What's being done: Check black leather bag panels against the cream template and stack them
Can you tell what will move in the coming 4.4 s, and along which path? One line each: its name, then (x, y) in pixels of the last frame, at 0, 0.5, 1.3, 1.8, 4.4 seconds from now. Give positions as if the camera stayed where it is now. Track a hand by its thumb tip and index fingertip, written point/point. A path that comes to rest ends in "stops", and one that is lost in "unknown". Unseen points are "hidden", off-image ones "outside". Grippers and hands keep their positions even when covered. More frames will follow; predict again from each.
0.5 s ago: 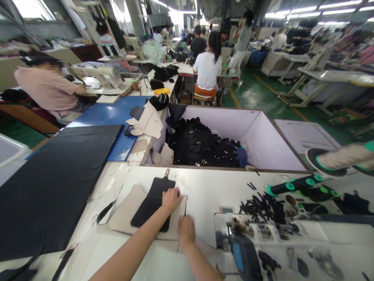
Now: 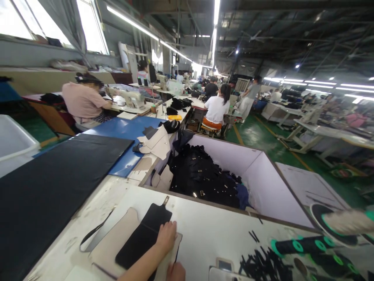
black and cream leather bag panel with metal clasp: (142, 246) (142, 252) outside (161, 254) (145, 259)
left hand: (175, 235)/(177, 227) (172, 235)/(175, 234) (141, 268)/(144, 253) outside (141, 203)/(141, 201)

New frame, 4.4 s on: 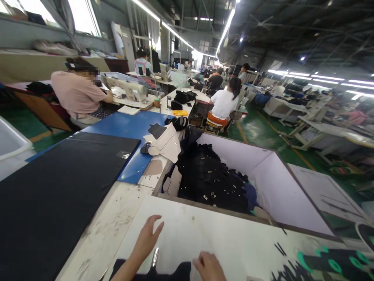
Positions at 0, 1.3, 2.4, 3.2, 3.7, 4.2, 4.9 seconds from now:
black and cream leather bag panel with metal clasp: (164, 273) hidden outside outside outside outside outside
black and cream leather bag panel with flap and studs: (173, 181) (194, 189) outside outside outside outside outside
right hand: (196, 258)/(198, 266) (200, 183)/(197, 185) outside outside outside (91, 280)/outside outside

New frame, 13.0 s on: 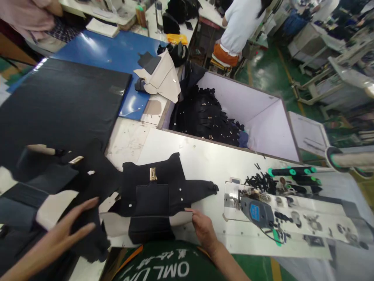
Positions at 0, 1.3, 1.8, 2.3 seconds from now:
black and cream leather bag panel with metal clasp: (152, 203) (178, 190) (179, 186) (173, 180)

